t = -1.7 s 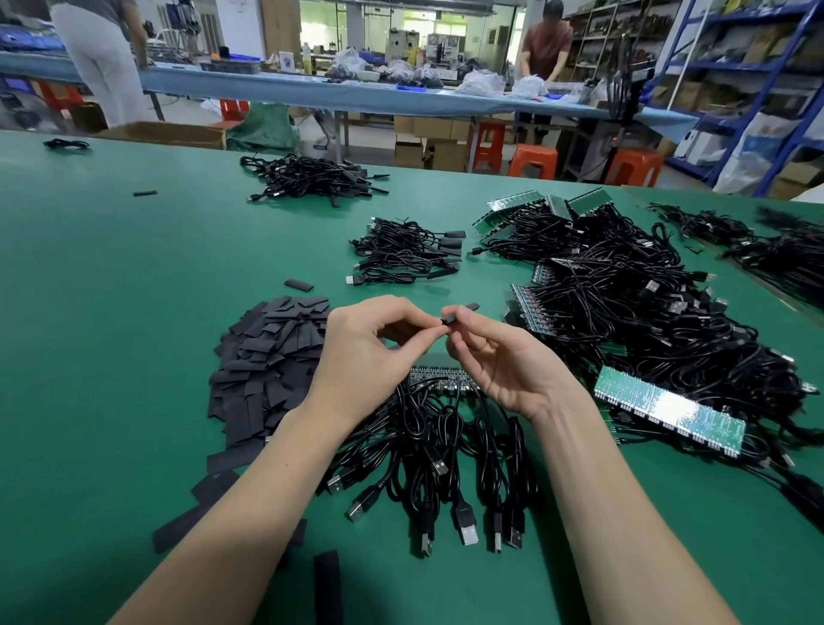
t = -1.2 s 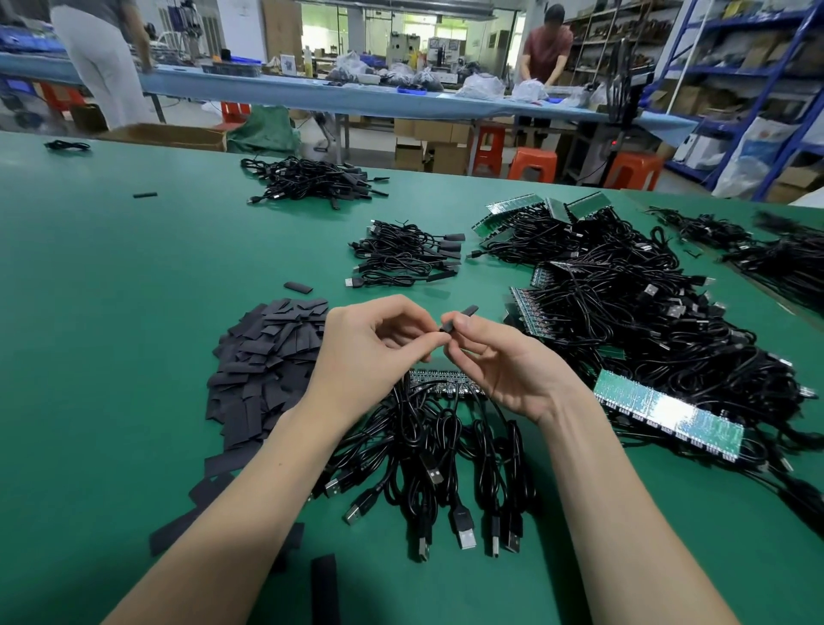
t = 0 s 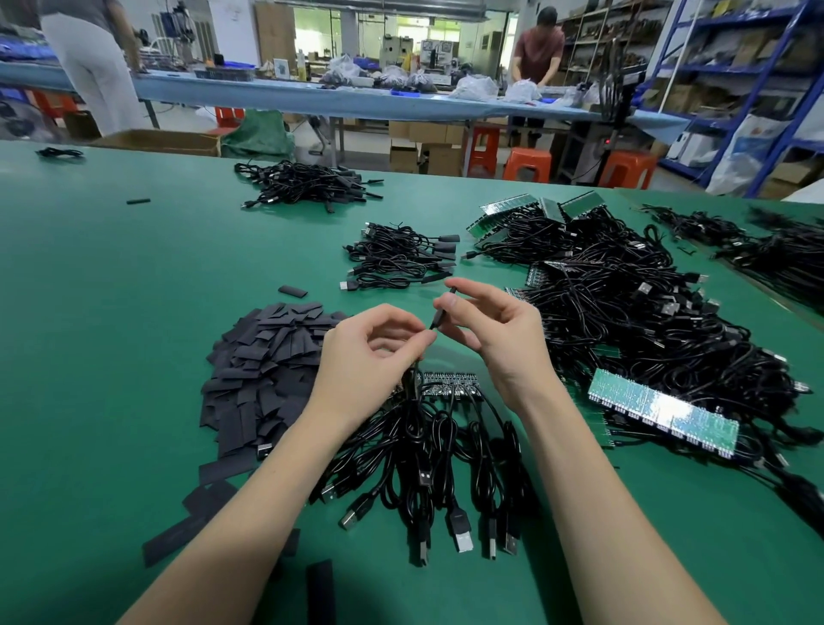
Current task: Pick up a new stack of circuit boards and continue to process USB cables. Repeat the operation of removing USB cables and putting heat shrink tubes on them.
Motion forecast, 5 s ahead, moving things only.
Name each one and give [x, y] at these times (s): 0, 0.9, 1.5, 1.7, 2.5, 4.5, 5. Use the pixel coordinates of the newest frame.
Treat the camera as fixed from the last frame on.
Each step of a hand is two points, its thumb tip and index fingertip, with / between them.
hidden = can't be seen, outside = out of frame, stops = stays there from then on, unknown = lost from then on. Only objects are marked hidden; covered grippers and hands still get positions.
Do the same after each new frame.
circuit board strip with attached USB cables: [425, 451] [425, 451] [425, 451] [425, 451] [432, 444] hidden [428, 471]
coiled black USB cable: [409, 399] [407, 262] [398, 269] [398, 269] [398, 269] hidden hidden
coiled black USB cable: [512, 477] [512, 477] [512, 477] [512, 477] [504, 458] hidden hidden
black heat shrink tube: [443, 311] [450, 235] [442, 282] [442, 282] [442, 282] hidden hidden
left hand: [429, 336]/[423, 334] [401, 242]/[415, 240] [402, 292]/[393, 287] [427, 300]/[424, 306] [458, 283]/[434, 344] unknown
right hand: [444, 304]/[445, 287] [511, 293]/[506, 294] [468, 314]/[461, 316] [465, 339]/[464, 347] [457, 340]/[450, 339] [345, 341]/[364, 333] [356, 332]/[358, 332]

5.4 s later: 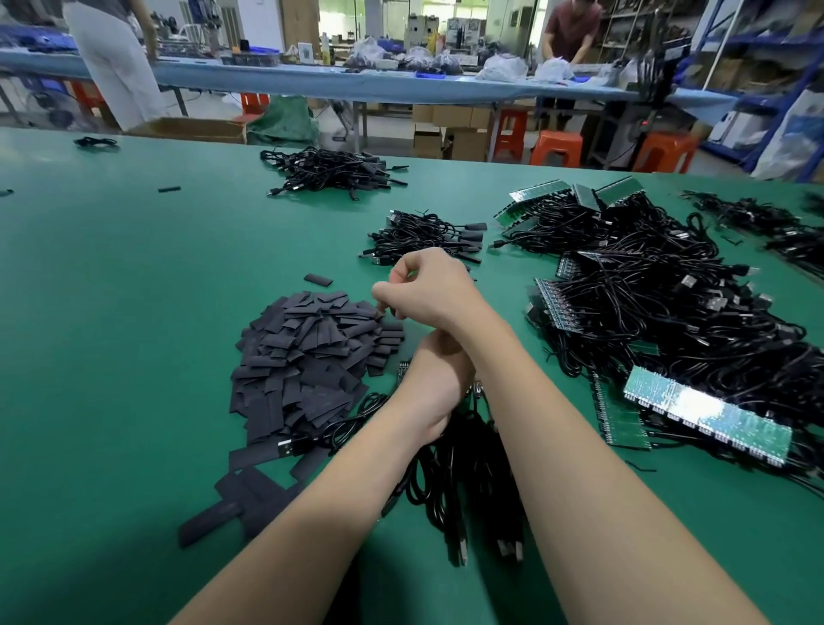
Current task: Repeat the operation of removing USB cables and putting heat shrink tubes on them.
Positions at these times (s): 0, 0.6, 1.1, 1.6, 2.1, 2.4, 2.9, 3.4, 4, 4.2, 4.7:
coiled black USB cable: hidden [534, 440] [526, 429] [525, 435] [522, 442] [523, 444] [520, 438] [516, 416] [516, 424] [515, 427] [513, 417]
black heat shrink tube: [382, 304] [507, 292] [519, 285] [510, 290] [525, 302] [522, 304] [512, 314] [520, 307] [516, 311] [512, 315] [506, 310]
right hand: [382, 291]/[390, 296] [503, 289]/[517, 287] [519, 284]/[508, 280] [507, 290]/[498, 290] [523, 310]/[517, 295] [523, 312]/[516, 297] [512, 321]/[502, 310] [520, 303]/[511, 304] [510, 313]/[508, 318] [508, 319]/[503, 322] [508, 311]/[499, 292]

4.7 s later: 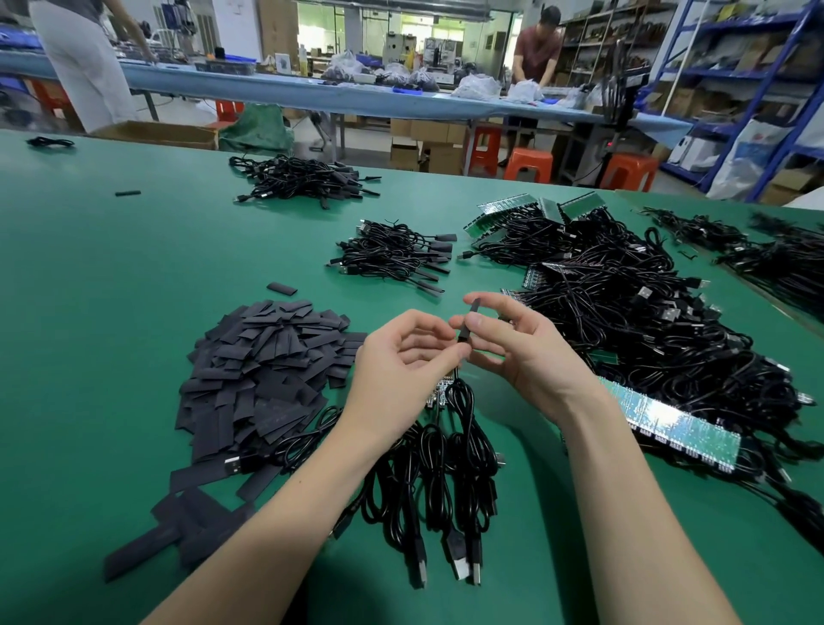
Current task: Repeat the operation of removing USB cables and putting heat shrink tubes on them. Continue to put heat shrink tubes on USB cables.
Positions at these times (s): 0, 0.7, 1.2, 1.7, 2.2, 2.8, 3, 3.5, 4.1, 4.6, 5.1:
circuit board strip with attached USB cables: [417, 478] [417, 478] [417, 478] [417, 478] [417, 478] [417, 478] [403, 465] [404, 458] [404, 469] [402, 474] [397, 475]
coiled black USB cable: [471, 429] [467, 431] [475, 388] [430, 328] [384, 269] [381, 270] [381, 270] hidden hidden hidden hidden
coiled black USB cable: hidden hidden hidden [467, 486] [467, 486] [467, 486] [467, 486] [459, 483] [461, 493] [462, 493] [487, 436]
black heat shrink tube: [469, 320] [460, 316] [495, 295] [472, 271] [429, 293] stops
left hand: [467, 352]/[453, 340] [461, 349]/[447, 340] [499, 374]/[476, 358] [450, 311]/[431, 302] [389, 285]/[386, 262] [440, 328]/[431, 349] [432, 328]/[423, 358] [424, 282]/[413, 344] [414, 270]/[402, 346] [423, 265]/[407, 347] [446, 317]/[444, 363]
right hand: [469, 320]/[461, 301] [458, 313]/[455, 288] [493, 288]/[497, 270] [469, 302]/[466, 309] [456, 319]/[453, 323] [441, 339]/[440, 349] [445, 350]/[443, 357] [433, 359]/[429, 336] [423, 376]/[431, 359] [425, 370]/[447, 355] [486, 314]/[458, 278]

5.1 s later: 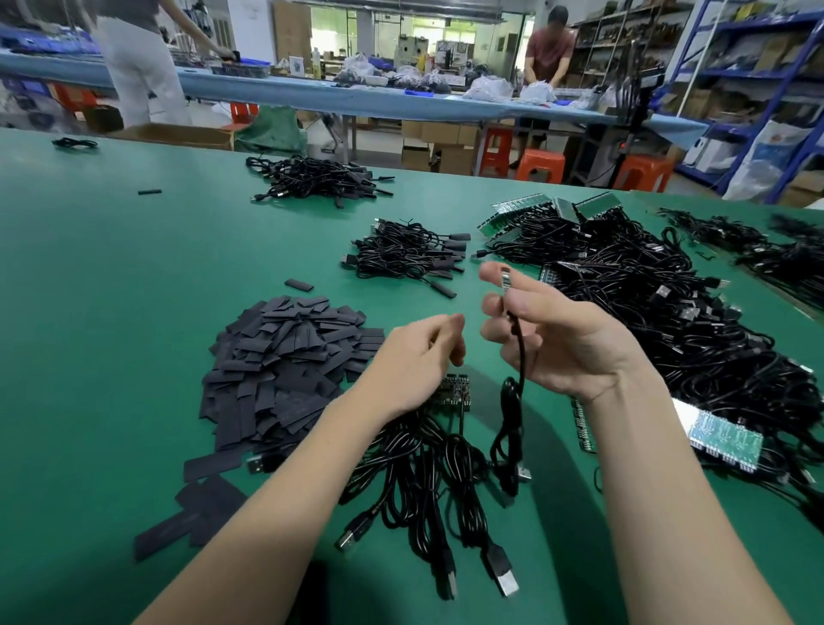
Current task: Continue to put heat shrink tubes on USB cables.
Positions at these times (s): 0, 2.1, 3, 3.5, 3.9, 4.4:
coiled black USB cable: [510, 425] [478, 435] [469, 435] stops
black heat shrink tube: hidden [423, 267] [504, 286] [507, 283] [514, 290] [518, 292]
left hand: [464, 312]/[461, 358] [464, 341]/[463, 336] [468, 332]/[466, 318] [472, 340]/[474, 330] [473, 344]/[482, 335] [475, 348]/[490, 341]
right hand: [510, 305]/[479, 271] [415, 269]/[420, 268] [497, 284]/[497, 275] [504, 289]/[498, 275] [510, 297]/[505, 282] [511, 303]/[510, 285]

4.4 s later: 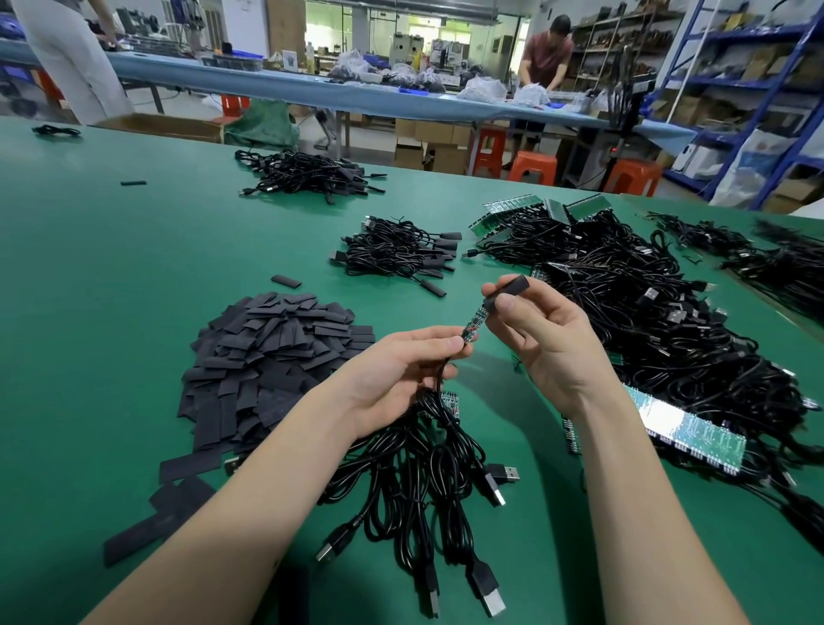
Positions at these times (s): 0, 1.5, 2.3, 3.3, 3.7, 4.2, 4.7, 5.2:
coiled black USB cable: [449, 437] [447, 440] [454, 430] [452, 421] stops
black heat shrink tube: [507, 291] [492, 325] [493, 314] [486, 317] stops
left hand: [463, 348]/[478, 341] [469, 357]/[473, 343] [472, 352]/[472, 339] [470, 345]/[465, 334] [470, 341]/[462, 332] [471, 339]/[468, 331] stops
right hand: [500, 303]/[500, 284] [489, 336]/[483, 324] [487, 319]/[482, 315] [484, 316]/[473, 313] [485, 312]/[473, 311] [484, 314]/[475, 319] [481, 318]/[468, 323] [480, 320]/[470, 317]

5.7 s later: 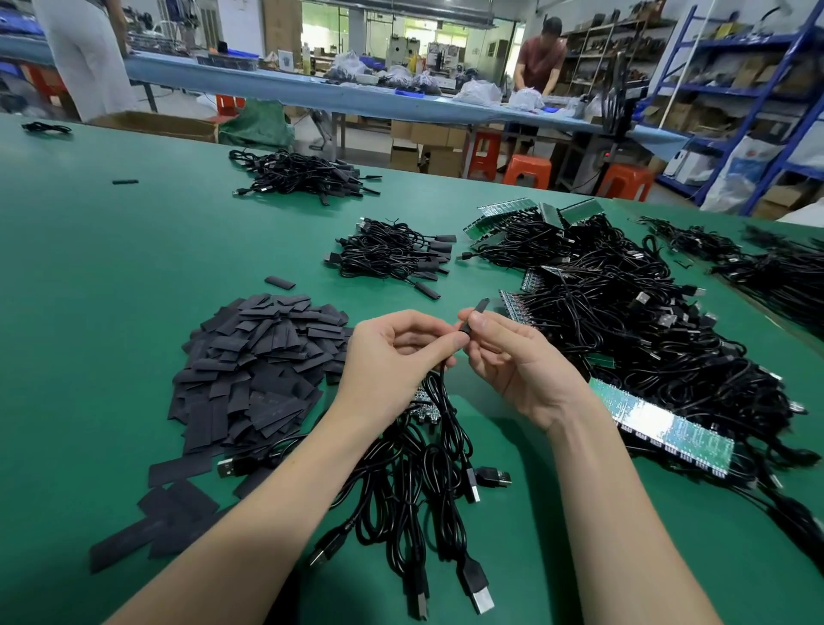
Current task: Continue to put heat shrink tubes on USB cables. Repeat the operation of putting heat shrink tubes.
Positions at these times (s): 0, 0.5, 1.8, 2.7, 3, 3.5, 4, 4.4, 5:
coiled black USB cable: [448, 423] [447, 421] [448, 426] [448, 427] [461, 412] [403, 272] [395, 255] stops
black heat shrink tube: [474, 316] [468, 310] [462, 313] [463, 315] [482, 300] [477, 213] [443, 246] stops
left hand: [467, 340]/[459, 335] [461, 336]/[454, 334] [455, 347]/[450, 334] [457, 346]/[457, 346] [467, 348]/[462, 365] [445, 238]/[450, 248] [433, 278]/[423, 262] [430, 318]/[421, 350] [435, 306]/[409, 366]
right hand: [469, 321]/[457, 323] [472, 305]/[470, 280] [463, 311]/[473, 281] [463, 310]/[466, 287] [481, 291]/[491, 269] [506, 292]/[502, 290] [462, 318]/[457, 318] [425, 363]/[431, 376] [435, 365]/[433, 346]

